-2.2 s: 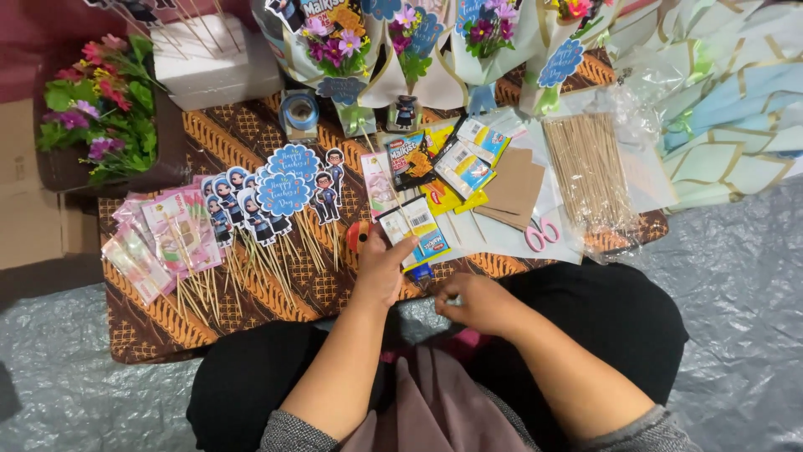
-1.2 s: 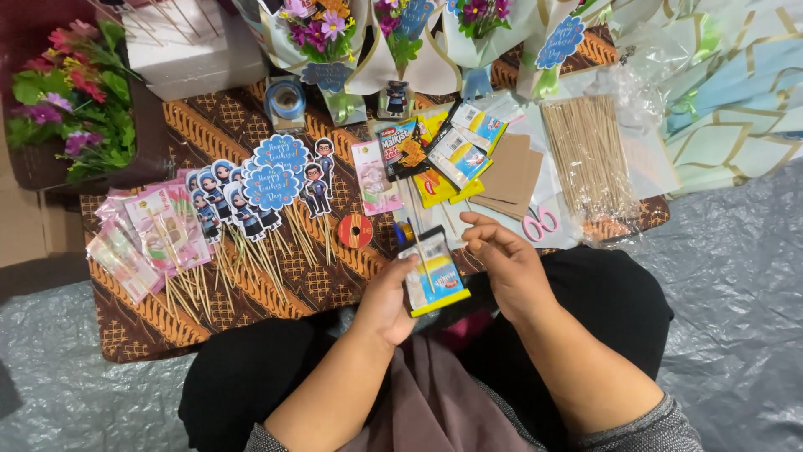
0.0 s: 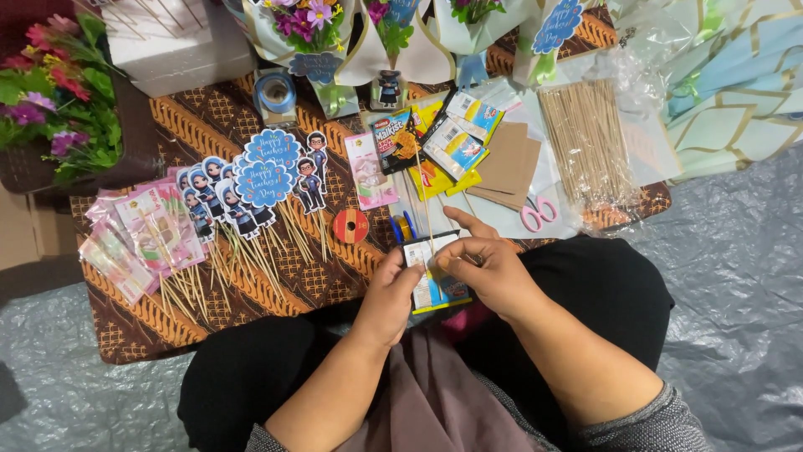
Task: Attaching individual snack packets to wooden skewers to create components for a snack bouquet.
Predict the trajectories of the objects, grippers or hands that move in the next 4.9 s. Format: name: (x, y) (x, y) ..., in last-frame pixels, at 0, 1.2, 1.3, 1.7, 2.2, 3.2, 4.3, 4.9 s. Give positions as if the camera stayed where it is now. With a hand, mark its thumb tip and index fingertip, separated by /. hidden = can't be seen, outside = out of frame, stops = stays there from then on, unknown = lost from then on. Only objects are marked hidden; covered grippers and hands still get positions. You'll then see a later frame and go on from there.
blue and yellow snack packet with wooden skewer: (437, 271) (434, 275) (434, 275) (433, 277) (434, 278) (431, 281) (428, 277) (384, 245)
left hand: (420, 269)/(427, 249) (440, 279)/(430, 253) (439, 279)/(430, 253) (438, 281)/(428, 255) (434, 287)/(427, 254) (434, 278)/(430, 270) (427, 288)/(427, 262) (383, 248)/(371, 226)
right hand: (444, 261)/(436, 263) (438, 259)/(436, 255) (438, 259)/(438, 255) (436, 261)/(435, 256) (433, 268)/(451, 235) (440, 269)/(438, 258) (437, 274)/(434, 254) (444, 258)/(451, 210)

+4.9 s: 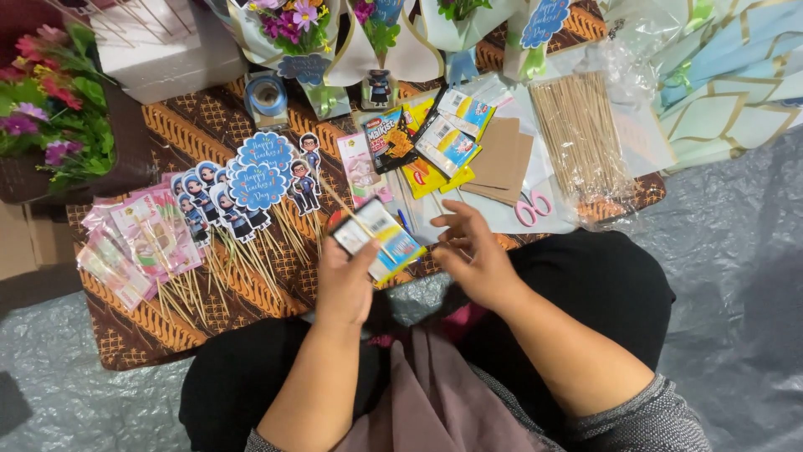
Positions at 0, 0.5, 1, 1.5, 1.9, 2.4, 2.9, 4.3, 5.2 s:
blue and yellow snack packet with wooden skewer: (378, 242) (396, 218) (400, 216) (401, 215) (400, 216) (394, 213) (410, 225) (434, 240) (414, 230)
small blue tape dispenser: (404, 222) (412, 255) (408, 259) (411, 258) (411, 257) (406, 252) hidden (399, 219) hidden
left hand: (377, 245)/(364, 223) (387, 220)/(388, 199) (395, 220)/(390, 203) (397, 220)/(390, 208) (397, 220)/(390, 207) (388, 213)/(381, 199) (412, 251)/(395, 222) (428, 271)/(416, 230) (418, 256)/(398, 228)
right hand: (437, 254)/(444, 205) (406, 271)/(421, 252) (427, 261)/(422, 257) (421, 273)/(431, 263) (419, 271)/(428, 264) (418, 294)/(421, 280) (446, 270)/(445, 252) (439, 264)/(442, 258) (428, 252)/(459, 223)

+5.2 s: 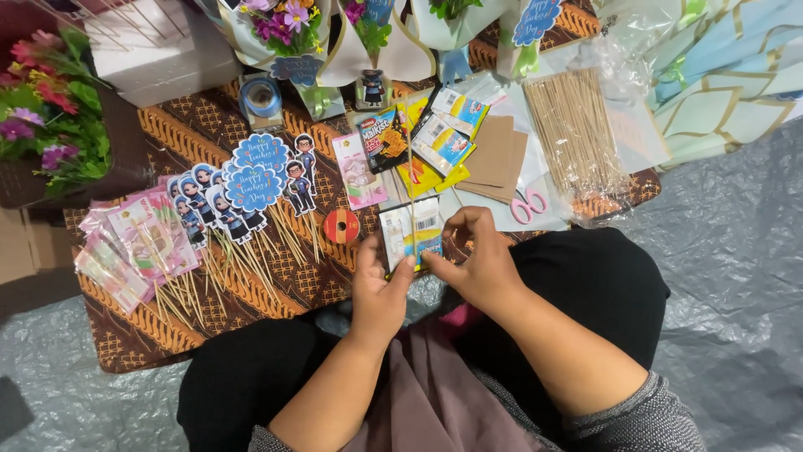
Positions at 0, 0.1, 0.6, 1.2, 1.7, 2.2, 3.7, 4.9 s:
blue and yellow snack packet with wooden skewer: (412, 234) (413, 233) (416, 237) (385, 209) (391, 208) (398, 207) (428, 226) (439, 242)
small blue tape dispenser: hidden hidden hidden (409, 244) (405, 250) (406, 248) hidden (386, 218)
left hand: (415, 259)/(395, 231) (417, 259)/(396, 230) (419, 263)/(400, 237) (382, 219)/(375, 202) (386, 221)/(379, 205) (400, 221)/(390, 203) (415, 235)/(410, 210) (427, 249)/(431, 228)
right hand: (426, 255)/(456, 225) (426, 259)/(452, 223) (425, 259)/(444, 222) (414, 257)/(425, 239) (414, 255)/(420, 241) (418, 255)/(417, 253) (460, 260)/(454, 255) (446, 249)/(450, 237)

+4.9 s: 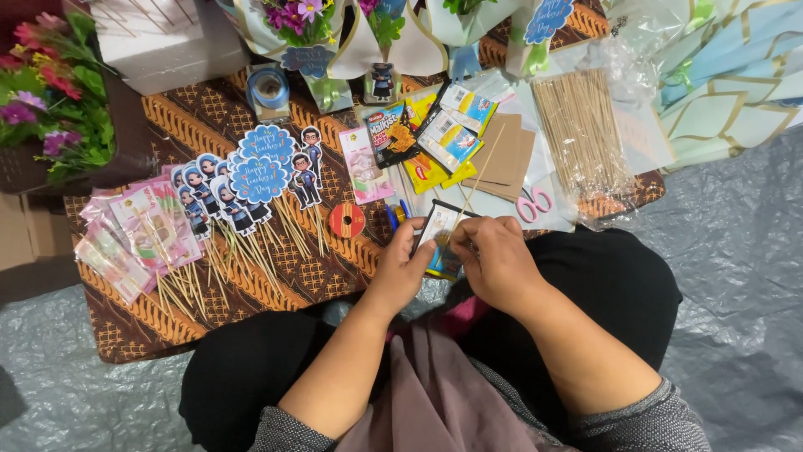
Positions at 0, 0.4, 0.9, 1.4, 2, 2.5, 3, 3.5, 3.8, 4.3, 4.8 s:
blue and yellow snack packet with wooden skewer: (444, 239) (414, 234) (413, 251) (409, 250) (398, 245) (427, 232) stops
left hand: (431, 246)/(435, 225) (398, 228)/(406, 218) (405, 237)/(418, 223) (395, 243)/(407, 219) (381, 237)/(398, 218) (416, 240)/(415, 226) (416, 239)/(414, 212) (421, 242)/(416, 212) (424, 244)/(420, 214) (426, 245)/(422, 214) (432, 245)/(419, 213)
right hand: (451, 246)/(456, 234) (464, 250)/(468, 236) (455, 255)/(465, 232) (472, 229)/(468, 208) (455, 244)/(450, 247) (460, 241)/(460, 243) (447, 244)/(445, 246) stops

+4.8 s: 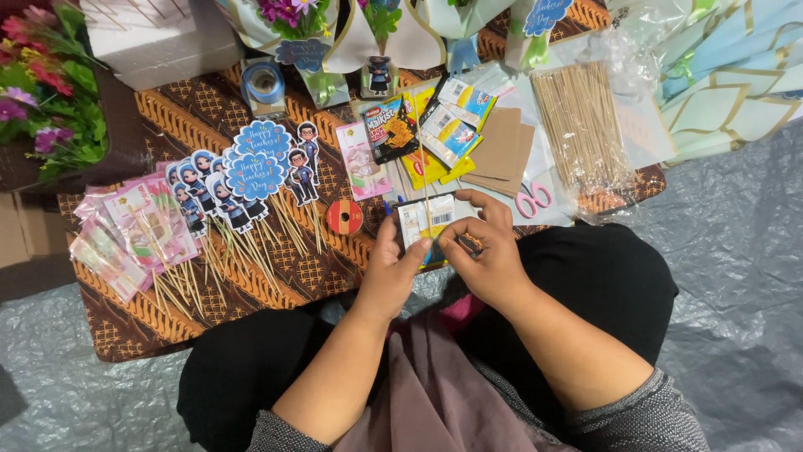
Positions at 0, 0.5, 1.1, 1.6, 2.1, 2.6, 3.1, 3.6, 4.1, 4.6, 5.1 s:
blue and yellow snack packet with wooden skewer: (428, 231) (427, 230) (418, 234) (378, 209) (393, 208) (390, 208) (399, 206) (398, 207) (397, 203) (408, 216) (442, 250)
small blue tape dispenser: (391, 207) (391, 207) (391, 207) (403, 247) (412, 245) (408, 245) (412, 246) (414, 245) (413, 241) (407, 228) (400, 214)
left hand: (430, 241)/(416, 208) (430, 241)/(418, 215) (421, 241)/(406, 220) (366, 213)/(365, 186) (384, 210)/(381, 185) (383, 211)/(381, 189) (389, 212)/(388, 192) (388, 210)/(387, 190) (387, 207)/(384, 183) (405, 217)/(399, 199) (434, 245)/(439, 221)
right hand: (442, 242)/(442, 242) (434, 238)/(443, 243) (425, 242)/(450, 227) (390, 271)/(418, 231) (407, 258)/(419, 235) (417, 243)/(422, 236) (428, 252)/(425, 251) (433, 258)/(429, 258) (427, 248)/(426, 253) (469, 258)/(466, 250) (462, 248)/(463, 238)

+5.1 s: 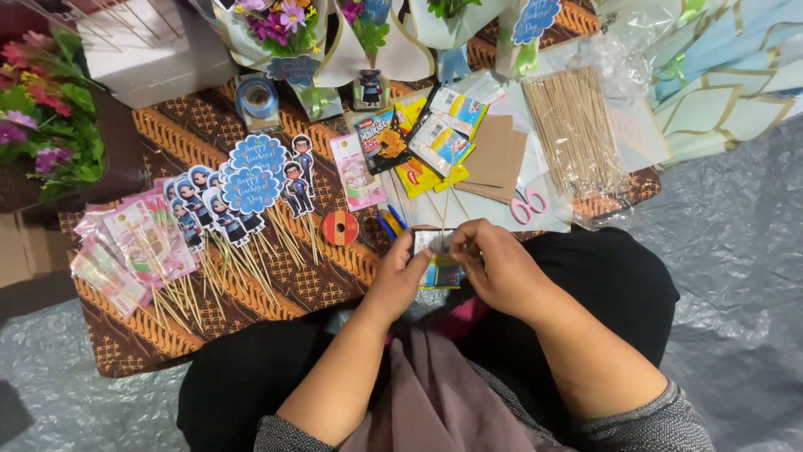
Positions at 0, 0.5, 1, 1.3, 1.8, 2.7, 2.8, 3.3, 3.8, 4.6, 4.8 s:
blue and yellow snack packet with wooden skewer: (437, 257) (437, 260) (438, 260) (437, 260) (432, 256) (424, 254) (422, 255) (426, 259) (424, 256) (414, 251) (415, 252)
left hand: (430, 253)/(435, 228) (426, 253)/(437, 230) (435, 255)/(438, 232) (437, 254)/(438, 231) (437, 248)/(433, 230) (423, 253)/(422, 248) (419, 251)/(419, 249) (425, 258)/(424, 246) (422, 254)/(420, 246) (427, 281)/(403, 228) (429, 282)/(410, 239)
right hand: (456, 256)/(456, 245) (455, 251)/(452, 244) (455, 252)/(451, 242) (453, 253)/(451, 242) (445, 255)/(446, 239) (432, 251)/(448, 223) (431, 252)/(444, 224) (436, 253)/(446, 219) (432, 254)/(439, 217) (436, 282)/(439, 199) (435, 283)/(440, 198)

